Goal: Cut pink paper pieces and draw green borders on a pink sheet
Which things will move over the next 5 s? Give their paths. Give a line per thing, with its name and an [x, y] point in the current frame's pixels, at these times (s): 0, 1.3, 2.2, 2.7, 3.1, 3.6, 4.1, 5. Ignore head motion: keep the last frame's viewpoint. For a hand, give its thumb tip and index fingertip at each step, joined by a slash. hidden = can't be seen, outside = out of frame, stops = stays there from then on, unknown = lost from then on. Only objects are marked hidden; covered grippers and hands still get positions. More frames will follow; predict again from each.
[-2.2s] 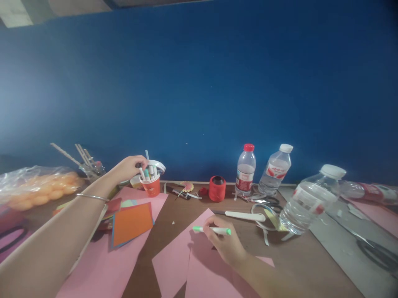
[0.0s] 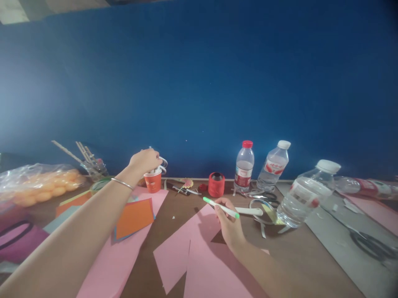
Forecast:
white marker with bright green ends: [221, 208] [200, 211] [180, 225] [196, 214] [197, 217] [192, 234] stops
white marker with dark green cap: [236, 200] [234, 211] [250, 227] [225, 216] [228, 213] [240, 204] [222, 210] [186, 174]
left hand: [160, 160]/[159, 156] [211, 220]/[209, 229] [218, 242]/[217, 263] [207, 222]/[205, 218] [203, 223]/[198, 232] [196, 211]/[197, 220] [199, 214]/[202, 218] [166, 183]/[172, 178]
right hand: [217, 205]/[216, 205] [216, 207]/[227, 221] [229, 220]/[237, 234] [208, 222]/[212, 228] [215, 214]/[223, 221] [228, 198]/[231, 205] [215, 206]/[216, 211] [208, 215]/[210, 223]

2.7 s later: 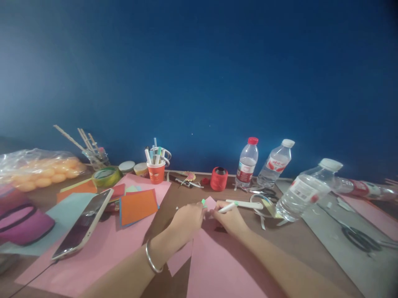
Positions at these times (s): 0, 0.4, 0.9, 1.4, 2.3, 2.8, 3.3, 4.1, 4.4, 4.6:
white marker with bright green ends: [203, 203] [203, 206] [200, 221] stops
white marker with dark green cap: [228, 207] [230, 205] [242, 197] [226, 202] [193, 166] [136, 151] [159, 150] hidden hidden hidden
white marker with teal cap: hidden hidden hidden hidden hidden hidden hidden [153, 155] [157, 145] [196, 159]
left hand: [211, 213]/[208, 209] [206, 213]/[201, 222] [200, 202]/[200, 210] [203, 205]/[206, 209] [173, 173]/[178, 169] [126, 147]/[127, 145] [161, 151]/[160, 144] [156, 148]/[153, 144] [150, 128]/[150, 126] [175, 144]/[176, 143]
right hand: [211, 212]/[215, 218] [219, 205]/[226, 212] [232, 191]/[234, 198] [220, 197]/[220, 203] [212, 205]/[213, 214] [208, 209]/[210, 216] [207, 212]/[209, 217] [209, 212]/[211, 216] [208, 211]/[210, 215] [205, 221]/[204, 206]

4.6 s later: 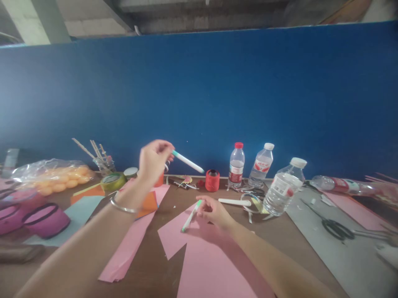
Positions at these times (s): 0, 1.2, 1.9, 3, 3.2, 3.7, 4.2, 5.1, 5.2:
white marker with teal cap: [188, 161] [228, 197] [223, 208] [222, 220] [221, 222] [223, 224] [222, 224] stops
small cut piece of pink paper: [175, 230] [190, 210] [174, 202] stops
large pink paper sheet: [215, 261] [215, 261] [220, 272] [228, 260] stops
left hand: [171, 150]/[172, 149] [197, 225]/[194, 227] [180, 224]/[184, 217] [207, 264]/[203, 248] [207, 266]/[203, 250] stops
right hand: [196, 214]/[197, 202] [215, 194]/[218, 203] [211, 203]/[214, 213] [213, 221]/[213, 221] [214, 221]/[214, 223] [215, 221]/[218, 228] [214, 223]/[216, 228] [214, 218]/[217, 224] [214, 219]/[217, 225]

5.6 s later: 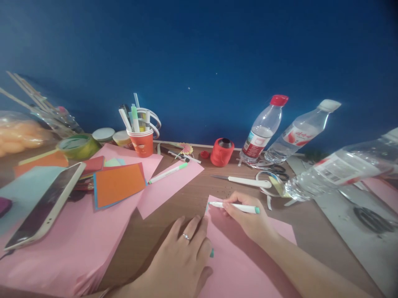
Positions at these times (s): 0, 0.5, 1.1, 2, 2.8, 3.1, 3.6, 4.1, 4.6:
right hand: [224, 204]/[226, 211] [224, 202]/[226, 209] [225, 202]/[225, 207] [225, 197]/[227, 203] [224, 197]/[225, 202] [224, 197]/[225, 202] [225, 199]/[226, 204] [223, 203]/[226, 211] [224, 203]/[227, 209]

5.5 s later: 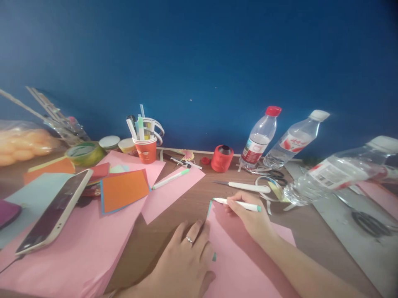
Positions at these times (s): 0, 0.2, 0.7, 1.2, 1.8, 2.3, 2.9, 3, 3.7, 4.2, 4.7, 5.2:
white marker with bright green ends: [170, 179] [170, 179] [170, 179] [170, 179] [174, 178] [225, 222] [342, 220] outside [245, 213] [239, 217] [237, 220] [238, 211]
white marker with teal cap: [238, 204] [248, 214] [236, 231] [233, 224] [204, 202] stops
left hand: [216, 272]/[207, 251] [196, 233]/[200, 239] [198, 233]/[204, 239] [194, 234]/[195, 242] [169, 186]/[166, 177] [215, 243]/[212, 249] [175, 270]/[174, 266] [165, 265]/[165, 271] [221, 292]/[217, 265] [215, 271]/[210, 271] [216, 272]/[211, 270] [215, 275]/[212, 272]
right hand: [228, 200]/[231, 207] [238, 209]/[242, 220] [224, 231]/[227, 236] [224, 237]/[224, 231] [232, 213]/[230, 223] [226, 230]/[217, 226] [342, 221]/[365, 239] [370, 201]/outside [230, 211]/[231, 211] [225, 214]/[227, 220] [224, 219]/[223, 224] [225, 209]/[226, 214]

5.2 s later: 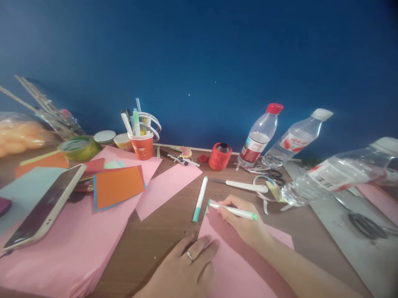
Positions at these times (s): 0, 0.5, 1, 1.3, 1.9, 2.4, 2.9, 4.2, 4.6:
left hand: [208, 273]/[206, 270] [214, 291]/[207, 266] stops

